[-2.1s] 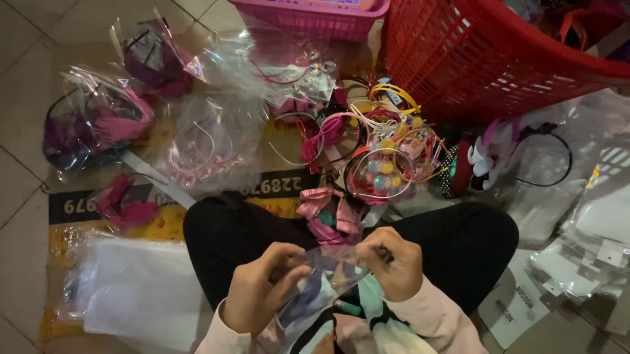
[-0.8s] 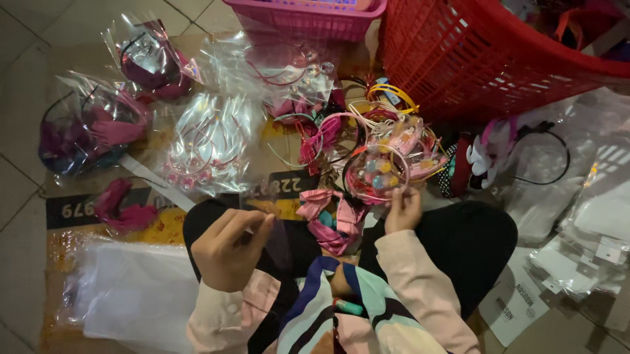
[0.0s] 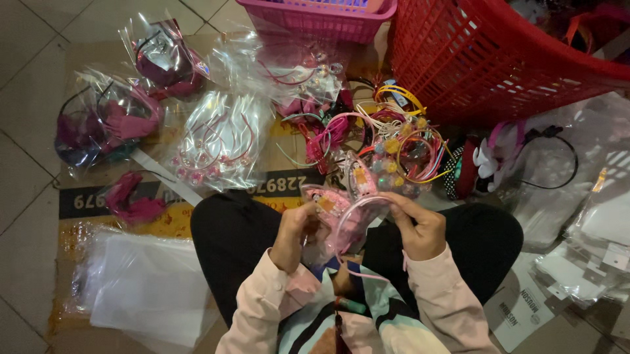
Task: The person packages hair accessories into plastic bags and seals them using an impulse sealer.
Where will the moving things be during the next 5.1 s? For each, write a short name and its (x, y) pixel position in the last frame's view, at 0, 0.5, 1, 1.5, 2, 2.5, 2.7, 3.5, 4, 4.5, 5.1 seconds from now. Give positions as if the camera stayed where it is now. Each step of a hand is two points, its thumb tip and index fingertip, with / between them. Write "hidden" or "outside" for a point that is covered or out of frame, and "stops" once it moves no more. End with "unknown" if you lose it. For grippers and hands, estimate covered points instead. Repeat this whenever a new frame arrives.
clear plastic bag: (325, 241) (325, 236) (333, 221) (354, 216) (357, 218) (382, 228) (396, 241) (397, 200) (392, 204) (380, 205) (189, 128)
light pink bunny-ear headband: (356, 216) (350, 200) (380, 185) (431, 194) (440, 210) (412, 232) (405, 241) (372, 191) (365, 207) (358, 210) (184, 133)
left hand: (307, 212)/(330, 226) (329, 204)/(333, 204) (342, 215)/(325, 171) (361, 231)/(355, 228) (355, 239)/(358, 231) (381, 239)/(382, 231) (408, 250)/(405, 245) (283, 149)/(267, 119) (312, 150)/(326, 153) (332, 191)/(328, 177) (182, 139)/(177, 139)
right hand: (391, 203)/(382, 195) (402, 212)/(385, 197) (454, 204)/(437, 187) (545, 179)/(537, 166) (544, 201)/(501, 185) (462, 235)/(442, 218) (427, 241)/(416, 234) (438, 205)/(425, 203) (424, 220)/(412, 221) (416, 218)/(403, 219) (467, 177)/(462, 174)

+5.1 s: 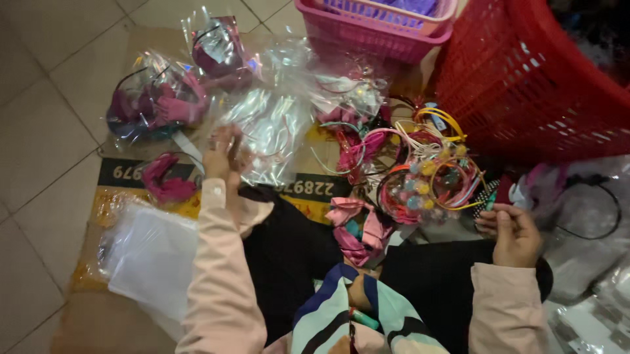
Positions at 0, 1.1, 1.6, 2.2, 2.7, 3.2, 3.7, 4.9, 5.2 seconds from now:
clear plastic bag: (231, 118) (201, 109) stops
light pink bunny-ear headband: (228, 123) (202, 112) stops
clear plastic bag: hidden hidden (160, 261) (160, 256) (160, 254) (158, 252) (160, 248) (392, 240) (398, 247)
left hand: (228, 128)/(222, 128) (184, 227)/(156, 219) (200, 250)/(172, 252) (180, 263)/(174, 251) (185, 261)/(187, 244) (178, 249)/(160, 251) (154, 231)/(148, 232) (360, 201)/(362, 190) (376, 223)/(352, 178)
right hand: (503, 210)/(496, 206) (475, 207)/(469, 205) (472, 209)/(466, 206) (472, 210)/(466, 207) (469, 209)/(465, 207) (469, 209)/(462, 208) (468, 212)/(462, 211) (441, 217)/(440, 213) (420, 235)/(425, 239)

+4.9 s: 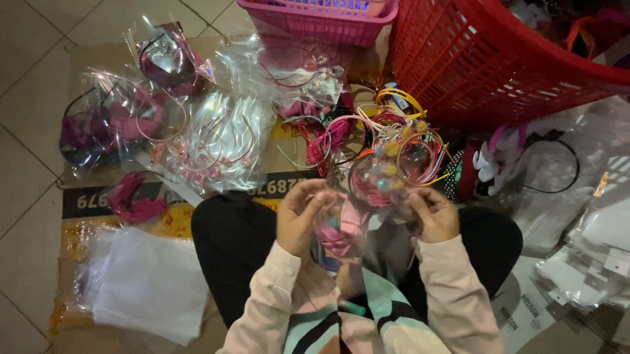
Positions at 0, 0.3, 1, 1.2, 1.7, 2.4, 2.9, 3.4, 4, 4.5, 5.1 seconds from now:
clear plastic bag: (364, 226) (368, 232) (381, 232) (357, 254) (333, 217) (337, 237) (357, 232) (375, 237) (400, 264) (387, 210) (373, 213)
yellow headband with round ornaments: (413, 158) (413, 158) (413, 158) (413, 158) (413, 158) (415, 129) (399, 167) (372, 237) (370, 221) (368, 206) (359, 203)
left hand: (326, 193)/(327, 182) (338, 213)/(308, 172) (325, 263)/(320, 228) (345, 255)/(352, 238) (314, 229)/(320, 224) (340, 225)/(337, 220) (359, 239)/(352, 231) (365, 257)/(360, 246) (414, 286)/(416, 278) (316, 148)/(295, 110) (323, 187)/(325, 164)
right hand: (411, 195)/(410, 191) (389, 217)/(394, 220) (407, 231)/(408, 235) (364, 252)/(372, 255) (446, 158)/(450, 146) (476, 114)/(457, 115) (465, 140)/(442, 137) (394, 230)/(391, 222) (400, 248)/(390, 239) (401, 249)/(393, 238) (411, 218)/(413, 189)

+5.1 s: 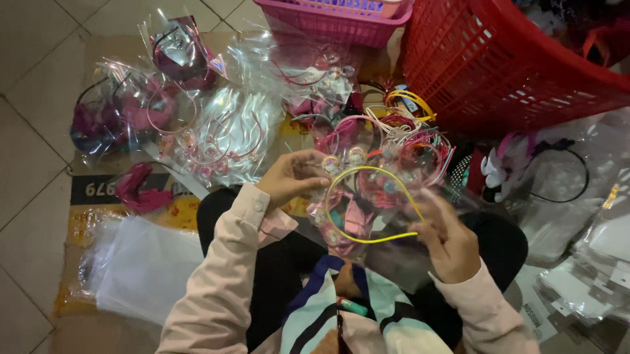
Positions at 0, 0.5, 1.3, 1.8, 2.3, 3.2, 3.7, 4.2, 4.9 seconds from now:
clear plastic bag: (379, 211) (377, 217) (348, 198) (198, 124) (211, 127) stops
yellow headband with round ornaments: (366, 202) (365, 210) (341, 192) (194, 135) (207, 134) stops
clear plastic bag: hidden hidden hidden (142, 268) (142, 268) (170, 231) (191, 204) (347, 216) (352, 210)
left hand: (330, 184)/(333, 161) (324, 176)/(341, 180) (315, 197)/(310, 187) (199, 154)/(204, 153) (140, 233)/(121, 239) unknown
right hand: (417, 219)/(420, 190) (413, 220)/(399, 226) (430, 208)/(416, 206) (438, 190)/(432, 189) (428, 190)/(424, 188) (424, 191)/(419, 189) (425, 201)/(419, 198) (400, 218)/(399, 190) (414, 214)/(431, 196)

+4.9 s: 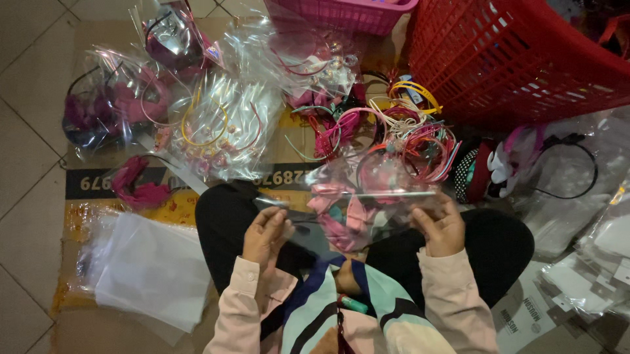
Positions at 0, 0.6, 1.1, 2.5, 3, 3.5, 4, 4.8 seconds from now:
clear plastic bag: (354, 206) (357, 272) (384, 238) (338, 244) (340, 249) (341, 249) (350, 249) (389, 239)
pink headband with round ornaments: hidden hidden hidden (441, 211) (367, 186) (355, 169) (371, 180) (457, 219)
left hand: (282, 214)/(278, 210) (355, 278)/(342, 269) (324, 263)/(311, 272) (341, 236)/(338, 223) (326, 213)/(335, 228) (329, 210)/(340, 223) (347, 215)/(359, 225) (377, 268)/(380, 254)
right hand: (416, 210)/(434, 191) (348, 288)/(350, 251) (436, 215)/(433, 223) (478, 210)/(455, 204) (456, 197)/(426, 184) (404, 204)/(400, 181) (415, 207)/(402, 187) (514, 212)/(502, 230)

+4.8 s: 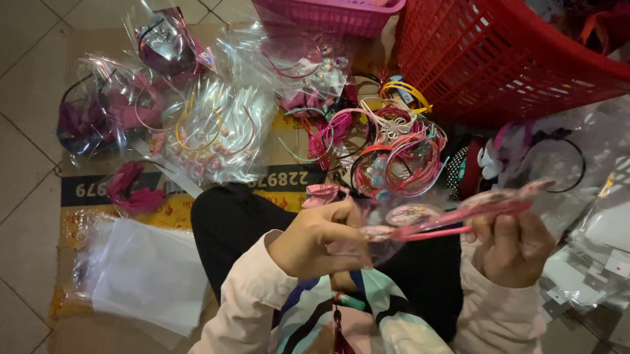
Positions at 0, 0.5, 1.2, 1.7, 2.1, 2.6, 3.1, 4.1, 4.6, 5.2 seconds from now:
clear plastic bag: (379, 236) (387, 249) (387, 246) (402, 216) (385, 224) (188, 133) (195, 133) stops
pink headband with round ornaments: (448, 216) (400, 252) (377, 232) (375, 202) (358, 217) (187, 140) (193, 138) stops
clear plastic bag: hidden hidden hidden hidden hidden hidden (135, 272) (140, 265) (137, 266) (255, 227)
left hand: (369, 266)/(372, 252) (373, 277)/(372, 270) (387, 266)/(395, 228) (328, 169)/(339, 160) (336, 202)/(335, 193) (178, 163)/(163, 159) (169, 188)/(166, 187) (182, 247)/(170, 246) (180, 244)/(165, 253) (290, 244)/(305, 233)
right hand: (502, 208)/(492, 226) (448, 265)/(428, 255) (414, 238)/(403, 240) (421, 228)/(411, 231) (410, 236)/(394, 236) (458, 195)/(448, 192) (433, 192)/(425, 191) (419, 194)/(413, 192) (418, 196)/(411, 193) (361, 242)/(364, 196)

